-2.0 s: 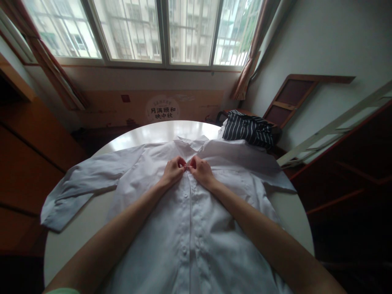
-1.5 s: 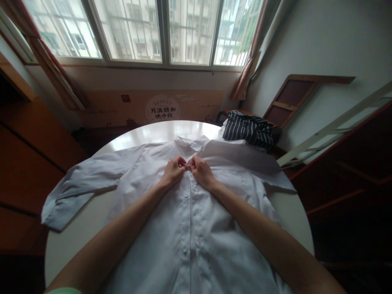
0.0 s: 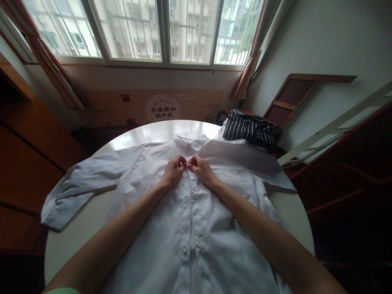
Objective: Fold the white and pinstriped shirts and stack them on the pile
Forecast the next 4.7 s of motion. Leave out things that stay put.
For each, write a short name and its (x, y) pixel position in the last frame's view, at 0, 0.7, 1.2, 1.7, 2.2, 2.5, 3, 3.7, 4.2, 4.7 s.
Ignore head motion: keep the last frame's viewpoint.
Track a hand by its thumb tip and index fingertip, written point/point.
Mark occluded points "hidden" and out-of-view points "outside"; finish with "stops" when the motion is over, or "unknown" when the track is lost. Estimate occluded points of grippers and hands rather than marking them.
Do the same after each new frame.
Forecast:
white button-up shirt: (189, 215) (189, 215) (189, 215) (190, 217) (189, 218) (189, 215) (191, 200) stops
left hand: (185, 165)/(187, 165) (185, 164)/(186, 164) (184, 163)/(186, 163) (183, 166)/(183, 164) (183, 187)/(184, 179) (184, 186)/(184, 173) (184, 170)/(185, 161) (185, 166)/(187, 166) (186, 174)/(189, 171) (189, 174)/(186, 175)
right hand: (190, 165)/(189, 165) (190, 165)/(190, 165) (190, 166)/(190, 165) (193, 164)/(192, 165) (195, 188)/(193, 176) (194, 181)/(193, 169) (194, 167)/(194, 159) (194, 163)/(195, 167) (192, 175)/(193, 169) (192, 170)/(193, 172)

